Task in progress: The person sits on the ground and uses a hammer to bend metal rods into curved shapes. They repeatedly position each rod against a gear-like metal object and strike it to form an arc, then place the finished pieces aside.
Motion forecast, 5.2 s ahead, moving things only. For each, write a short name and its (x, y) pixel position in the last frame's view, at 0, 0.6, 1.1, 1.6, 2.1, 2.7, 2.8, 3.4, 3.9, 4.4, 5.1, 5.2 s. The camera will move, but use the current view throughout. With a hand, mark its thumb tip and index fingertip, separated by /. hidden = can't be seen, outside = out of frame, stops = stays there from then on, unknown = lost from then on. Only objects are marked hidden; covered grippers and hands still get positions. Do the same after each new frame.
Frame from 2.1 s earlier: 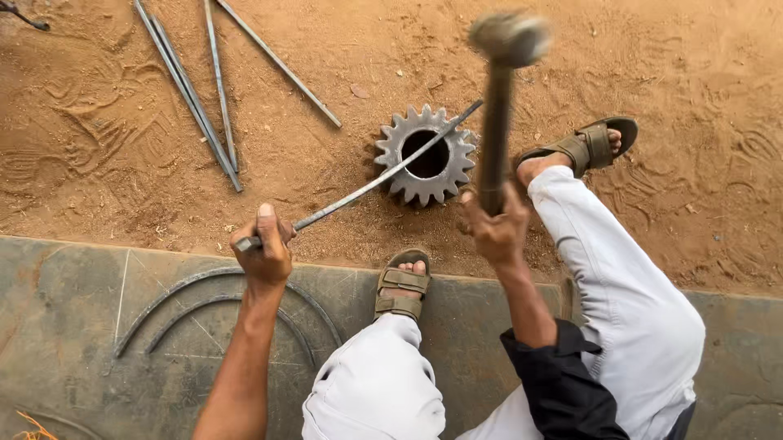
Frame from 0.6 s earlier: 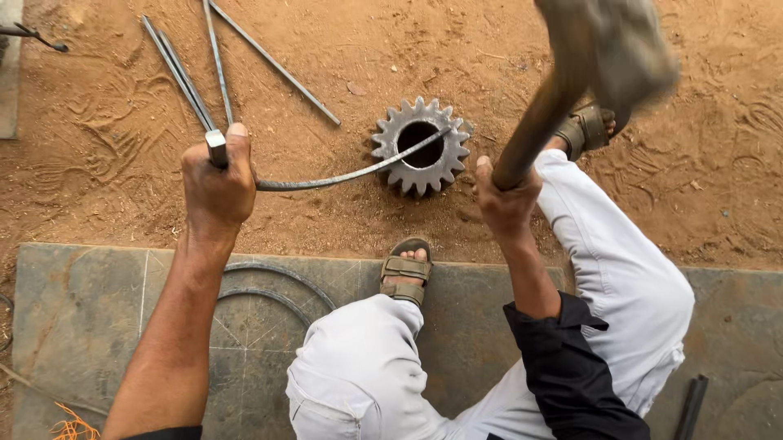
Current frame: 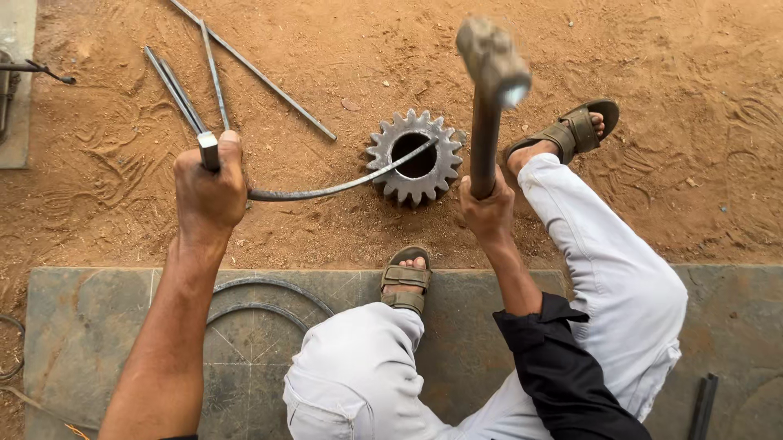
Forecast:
hammer with wooden handle: (488, 104) (444, 205) (457, 217) (453, 214) (453, 214) (453, 214) (465, 216) (473, 216) (468, 211) (472, 122) (476, 119) (456, 133)
curved square metal rod: (312, 194) (323, 226) (360, 251) (349, 232) (366, 130) (408, 167) (404, 170) (410, 145) (404, 165) (408, 158) (396, 163) (392, 168)
left hand: (227, 134)/(242, 173) (211, 181)/(223, 200) (238, 247)/(254, 261) (215, 201)/(228, 225) (327, 227)/(302, 205) (357, 252)/(364, 271) (360, 250)/(370, 269) (306, 238)/(313, 224) (309, 214)/(322, 230) (322, 232)/(339, 247) (304, 232)/(320, 247) (300, 230)/(316, 247)
right hand: (466, 186)/(472, 183) (443, 264)/(446, 269) (449, 270)/(458, 272) (397, 244)/(399, 205) (352, 143)/(352, 142) (451, 221)/(470, 202) (463, 238)/(485, 219) (472, 241)/(481, 244) (479, 246)/(478, 266) (493, 204)/(502, 190) (474, 185)/(481, 181) (451, 192)/(456, 198)

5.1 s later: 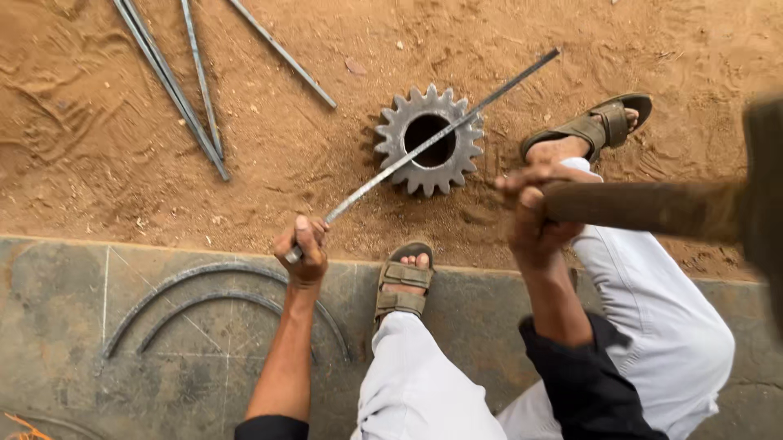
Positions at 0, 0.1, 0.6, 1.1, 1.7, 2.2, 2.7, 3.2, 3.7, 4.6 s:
hammer with wooden handle: (685, 210) (554, 167) (693, 127) (508, 119) (496, 133) (470, 170) (516, 136) (558, 127) (483, 212) (456, 229)
curved square metal rod: (416, 152) (411, 156) (390, 166) (367, 182) (355, 190) (333, 192) (317, 195) (309, 189) (295, 208) (245, 194)
left hand: (304, 225)/(318, 240) (299, 222)/(314, 239) (272, 209)/(290, 232) (261, 206)/(278, 229) (243, 182)/(262, 215) (230, 157)/(235, 197) (225, 130)/(235, 185) (225, 90)/(233, 147) (203, 97)/(220, 144) (142, 335)/(100, 276)
right hand: (514, 197)/(520, 192) (474, 191)/(477, 198) (525, 183)/(535, 174) (477, 200)/(490, 198) (473, 207)/(486, 205) (456, 209)/(475, 196) (474, 185)/(483, 186) (485, 186)/(498, 184) (456, 254)/(463, 260) (281, 248)/(271, 237)

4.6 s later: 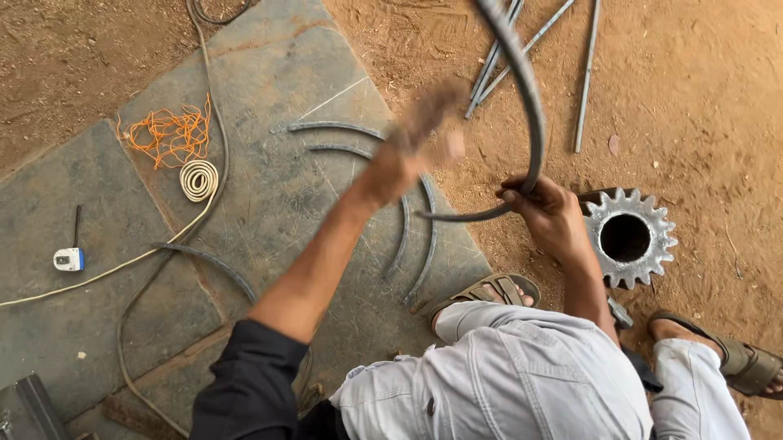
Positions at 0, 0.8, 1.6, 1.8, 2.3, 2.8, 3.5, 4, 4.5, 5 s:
curved square metal rod: (536, 147) (433, 130) (409, 162) (409, 166) (412, 171) (408, 177) (414, 183) (407, 165) (405, 165) (413, 173)
left hand: (444, 153)/(454, 99) (434, 270)/(430, 274) (440, 240)/(434, 256) (440, 244)/(428, 258) (400, 158)/(413, 141) (395, 155)/(398, 156) (418, 195)/(429, 195) (426, 191)/(429, 193) (422, 181)/(422, 185) (417, 171)/(424, 171)
right hand: (508, 198)/(506, 186) (456, 198)/(453, 171) (576, 335)/(577, 328) (570, 341)/(572, 336) (568, 350)/(570, 344) (561, 355)/(564, 350) (561, 358)/(566, 352) (562, 352)/(572, 351) (562, 357)/(570, 353) (559, 362)/(566, 359)

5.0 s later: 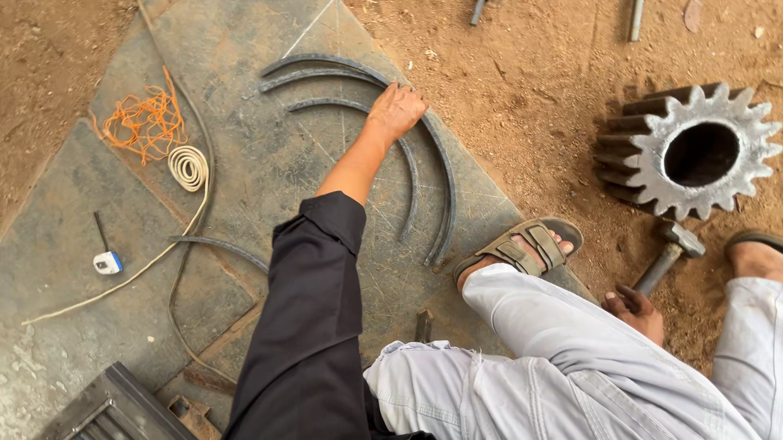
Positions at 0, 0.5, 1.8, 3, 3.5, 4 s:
hammer with wooden handle: (658, 269) (658, 269) (658, 269) (664, 271) (678, 276) (683, 288)
curved square metal rod: (416, 108) (413, 106) (413, 103) (403, 98) (525, 9) (688, 136)
left hand: (420, 105)/(430, 102) (423, 112)/(420, 118) (428, 106)/(430, 107) (349, 69)/(328, 52) (395, 4)/outside (562, 166)/(552, 178)
right hand: (610, 295)/(619, 289) (606, 296)/(615, 289) (604, 289)/(618, 282) (608, 292)/(636, 304) (602, 280)/(633, 288) (595, 270)/(609, 278)

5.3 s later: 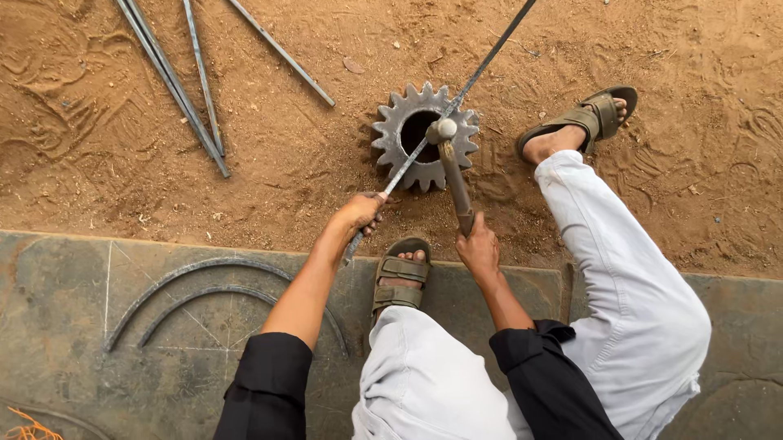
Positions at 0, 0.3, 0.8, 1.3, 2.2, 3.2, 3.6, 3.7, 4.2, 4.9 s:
hammer with wooden handle: (454, 174) (452, 181) (444, 180) (444, 178) (445, 177) (446, 178) (528, 140) (676, 195) (538, 125) (536, 115)
curved square metal rod: (428, 137) (429, 131) (424, 130) (428, 114) (424, 141) (416, 155) (422, 139) (430, 132) (424, 138) (394, 153)
left hand: (385, 194)/(393, 200) (343, 215)/(349, 199) (379, 225)/(366, 219) (386, 208)/(368, 186) (361, 217)/(367, 209) (331, 222)/(347, 240) (328, 210)/(343, 232) (332, 211)/(345, 230) (331, 204)/(340, 223) (296, 193)/(307, 219)
right hand: (462, 231)/(473, 222) (450, 229)/(469, 230) (441, 228)/(459, 233) (439, 227)/(457, 232) (443, 227)/(458, 235) (443, 233)/(449, 232) (486, 212)/(495, 208) (518, 199)/(528, 192) (498, 206)/(504, 209) (494, 199)/(504, 193)

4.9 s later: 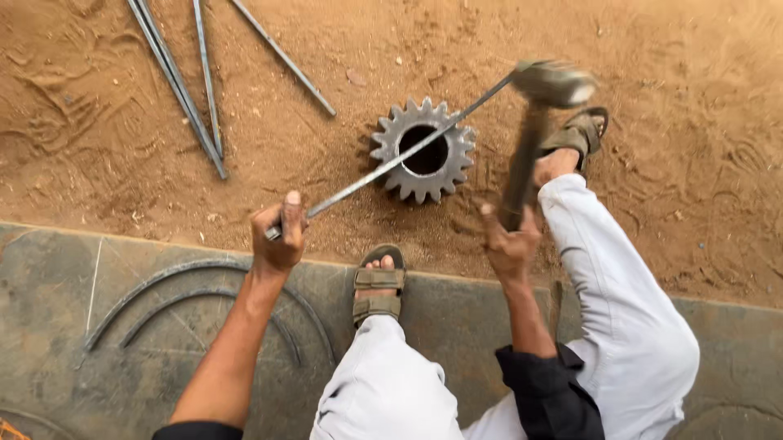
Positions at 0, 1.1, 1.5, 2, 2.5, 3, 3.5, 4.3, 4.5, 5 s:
hammer with wooden handle: (531, 134) (437, 180) (554, 146) (521, 128) (452, 184) (435, 217) (443, 222) (444, 233) stops
curved square metal rod: (391, 164) (365, 183) (341, 188) (340, 192) (325, 190) (419, 158) (446, 149) (390, 215) (388, 128) (430, 155)
left hand: (292, 198)/(301, 225) (268, 175)/(265, 217) (253, 138)/(241, 190) (261, 132)/(247, 175) (255, 107)/(246, 158) (287, 183)/(302, 208) (313, 195)/(326, 219) (239, 185)/(257, 213) (238, 193)/(251, 180) (238, 189)/(263, 212)
right hand: (488, 214)/(497, 209) (441, 219)/(453, 209) (478, 185)/(485, 189) (476, 204)/(487, 204) (446, 246)/(457, 236) (436, 269)/(446, 266) (432, 260)/(444, 273) (361, 224)/(364, 204) (394, 168)/(385, 143) (490, 96)/(499, 89)

